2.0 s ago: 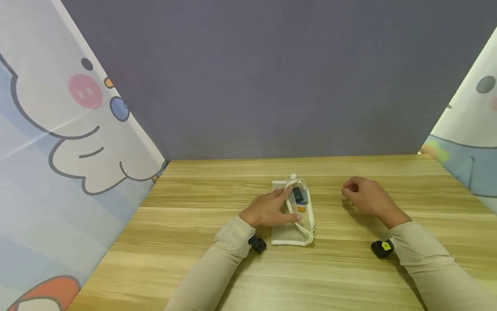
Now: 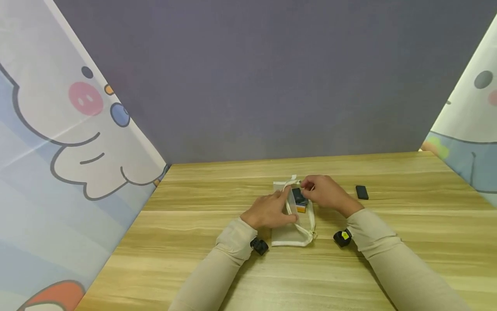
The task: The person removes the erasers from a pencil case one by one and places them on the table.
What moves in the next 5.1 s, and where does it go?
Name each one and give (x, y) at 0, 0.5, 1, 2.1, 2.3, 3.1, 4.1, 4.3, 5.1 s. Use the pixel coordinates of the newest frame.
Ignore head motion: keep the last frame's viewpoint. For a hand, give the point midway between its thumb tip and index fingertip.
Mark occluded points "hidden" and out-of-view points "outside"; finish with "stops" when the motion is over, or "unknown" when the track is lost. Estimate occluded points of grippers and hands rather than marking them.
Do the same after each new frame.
black eraser: (297, 195) (296, 194) (297, 195) (299, 192) (300, 191) (301, 189) (299, 193) (300, 193) (310, 191)

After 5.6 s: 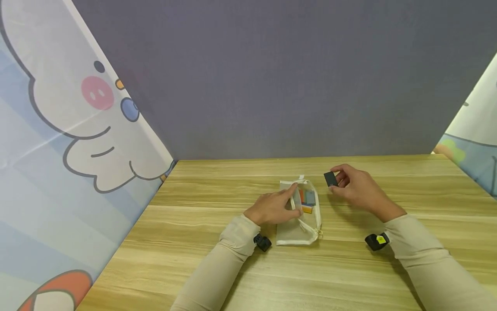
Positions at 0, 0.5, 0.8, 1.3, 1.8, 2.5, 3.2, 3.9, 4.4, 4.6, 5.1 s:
black eraser: (330, 179) (339, 176) (343, 175) (346, 176) (350, 174) (353, 179) (351, 183) (349, 184) (348, 193) stops
right hand: (333, 181) (342, 178) (347, 177) (351, 177) (354, 175) (357, 180) (355, 185) (353, 186) (352, 194) (352, 194) (353, 186)

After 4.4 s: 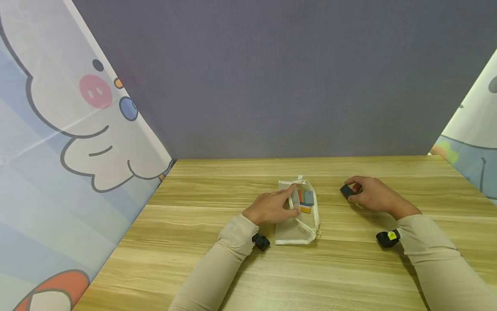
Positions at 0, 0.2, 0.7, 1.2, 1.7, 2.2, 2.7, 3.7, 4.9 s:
right hand: (351, 193) (351, 193) (351, 185) (351, 180) (344, 186) (329, 192) (320, 197) (316, 199) (316, 204)

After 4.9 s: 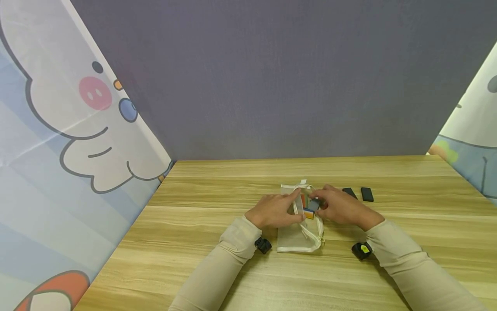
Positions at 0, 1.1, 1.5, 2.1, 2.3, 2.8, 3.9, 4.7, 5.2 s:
gray eraser: (313, 204) (316, 204) (314, 202) (313, 198) (313, 198) (313, 193) (324, 188) (340, 191) (348, 189)
right hand: (314, 208) (315, 208) (314, 206) (313, 199) (313, 199) (313, 195) (326, 190) (344, 194) (352, 192)

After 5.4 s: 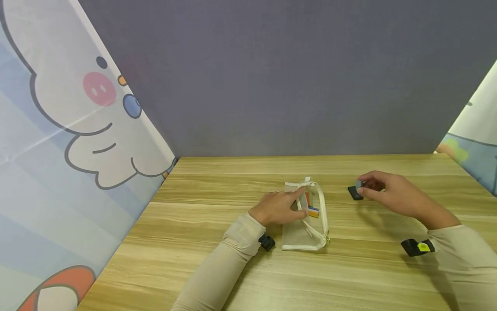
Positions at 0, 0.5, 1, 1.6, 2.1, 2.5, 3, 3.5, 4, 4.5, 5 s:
gray eraser: (359, 185) (366, 184) (371, 187) (375, 194) (376, 200) (376, 202) (376, 205) (372, 209) (378, 211) stops
right hand: (363, 187) (370, 186) (375, 190) (379, 197) (380, 205) (381, 209) (382, 212) (381, 211) (368, 199) (345, 203) (329, 206)

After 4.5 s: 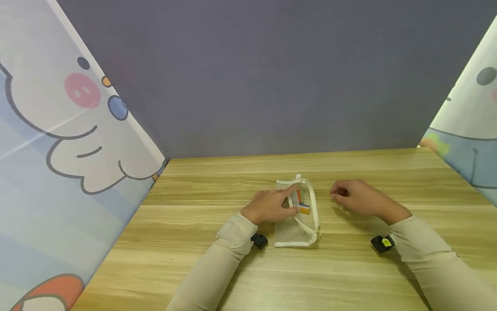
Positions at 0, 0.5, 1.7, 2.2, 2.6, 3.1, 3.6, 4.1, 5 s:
right hand: (335, 199) (319, 202) (301, 201) (300, 205) (299, 209) (305, 211) (307, 211) (308, 208) (306, 202)

